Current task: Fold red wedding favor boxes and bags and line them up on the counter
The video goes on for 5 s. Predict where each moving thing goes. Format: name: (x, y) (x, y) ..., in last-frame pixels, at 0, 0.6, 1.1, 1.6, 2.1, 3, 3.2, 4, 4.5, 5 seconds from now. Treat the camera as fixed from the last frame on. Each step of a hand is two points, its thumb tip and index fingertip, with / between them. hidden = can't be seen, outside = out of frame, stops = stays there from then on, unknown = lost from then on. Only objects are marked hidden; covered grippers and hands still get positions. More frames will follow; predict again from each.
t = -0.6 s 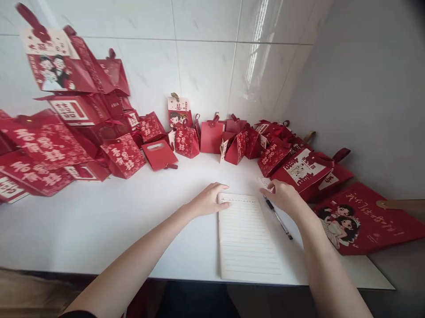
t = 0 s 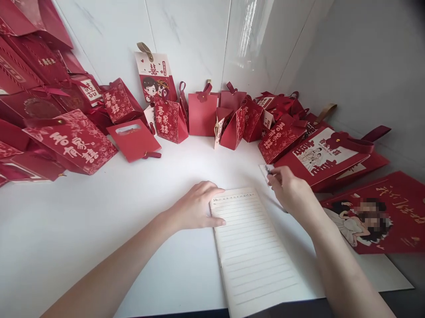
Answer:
lined paper notepad: (254, 249) (245, 256) (245, 259) (242, 259) (239, 253) (233, 267) stops
black and clear pen: (278, 190) (255, 203) (241, 194) (237, 197) (245, 206) (289, 232) stops
bride-and-groom favor box with gold ribbon: (230, 128) (230, 128) (230, 128) (230, 128) (230, 128) (226, 130) (225, 130) (198, 177) (192, 197) (187, 198)
left hand: (222, 224)/(225, 194) (216, 224)/(219, 199) (217, 224)/(214, 203) (217, 224)/(213, 204) (216, 226)/(219, 200) (199, 185)/(202, 173) (197, 182)/(200, 169) (184, 166)/(185, 171) (185, 177)/(182, 162) (175, 171)/(191, 157)
right hand: (269, 178)/(271, 176) (238, 176)/(234, 185) (213, 194)/(226, 204) (216, 195)/(228, 204) (229, 183)/(234, 185) (210, 134)/(214, 138) (230, 121)/(229, 127) (210, 147)/(214, 143) (209, 175)/(201, 179) (210, 179)/(184, 174)

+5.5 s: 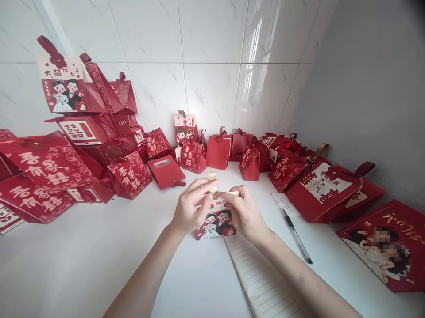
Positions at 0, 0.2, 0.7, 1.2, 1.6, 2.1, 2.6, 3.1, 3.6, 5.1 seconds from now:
bride-and-groom favor box with gold ribbon: (216, 219) (216, 218) (217, 218) (217, 220) (217, 219) (217, 219) (216, 219) (244, 184) (243, 197) (235, 196)
left hand: (210, 193)/(221, 180) (212, 190)/(220, 182) (214, 190)/(219, 184) (209, 196)/(221, 181) (208, 197)/(221, 179) (213, 198)/(222, 181) (215, 199)/(209, 174) (228, 206)/(213, 176) (241, 226)/(230, 195) (211, 187)/(213, 188)
right hand: (236, 204)/(214, 194) (235, 202)/(214, 194) (236, 205)/(213, 196) (236, 204)/(215, 196) (233, 202)/(218, 201) (223, 200)/(222, 201) (222, 198)/(226, 204) (270, 171)/(268, 175) (258, 175)/(256, 181) (256, 175)/(256, 181)

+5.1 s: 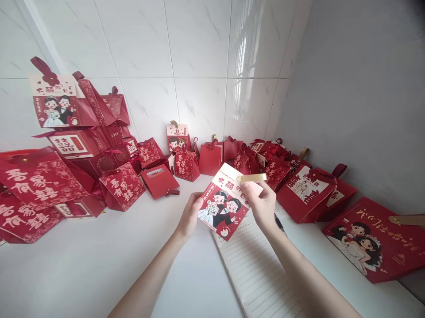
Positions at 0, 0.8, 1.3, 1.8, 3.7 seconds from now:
bride-and-groom favor box with gold ribbon: (224, 203) (231, 207) (234, 214) (234, 215) (223, 254)
left hand: (203, 195)/(206, 196) (210, 204)/(211, 201) (216, 211)/(214, 208) (217, 213)/(214, 211) (199, 283)/(197, 243)
right hand: (243, 182)/(244, 187) (257, 175)/(248, 184) (252, 175)/(248, 176) (248, 185)/(244, 179) (219, 205)/(220, 206)

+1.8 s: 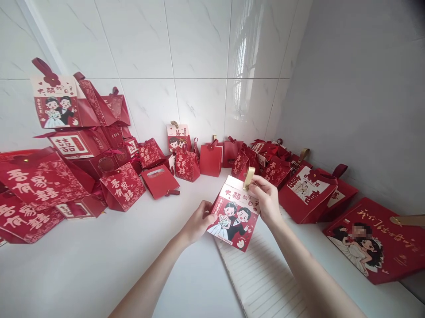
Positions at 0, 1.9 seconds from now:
bride-and-groom favor box with gold ribbon: (234, 215) (224, 254)
left hand: (217, 213)/(214, 211) (200, 283)/(197, 243)
right hand: (249, 185)/(244, 179) (220, 205)/(221, 206)

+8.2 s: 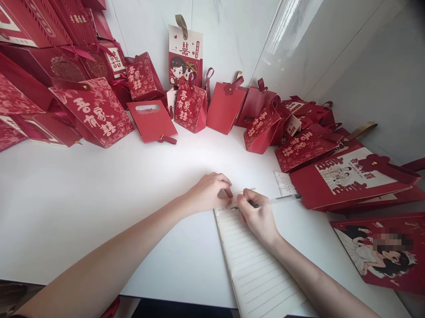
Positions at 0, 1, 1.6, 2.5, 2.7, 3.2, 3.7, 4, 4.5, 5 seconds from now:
lined paper notepad: (255, 263) (235, 262) stops
red floral favor box with red ribbon: (261, 131) (258, 131) (196, 168) (196, 181) (198, 184) (199, 184) stops
left hand: (230, 200)/(231, 201) (210, 175)/(219, 176) (182, 141)/(183, 128) (195, 146)/(205, 148) (198, 156)/(218, 150) (200, 160)/(221, 145) (204, 158)/(224, 150) (204, 159)/(225, 152) (203, 162)/(227, 148) (204, 162)/(228, 146)
right hand: (238, 195)/(251, 210) (269, 115)/(273, 121) (218, 154)/(220, 160) (216, 167)/(221, 149) (209, 168)/(219, 156) (214, 165)/(218, 162) (213, 167)/(219, 166) (216, 167)/(218, 164) (219, 167)/(219, 164) (214, 166)/(220, 164)

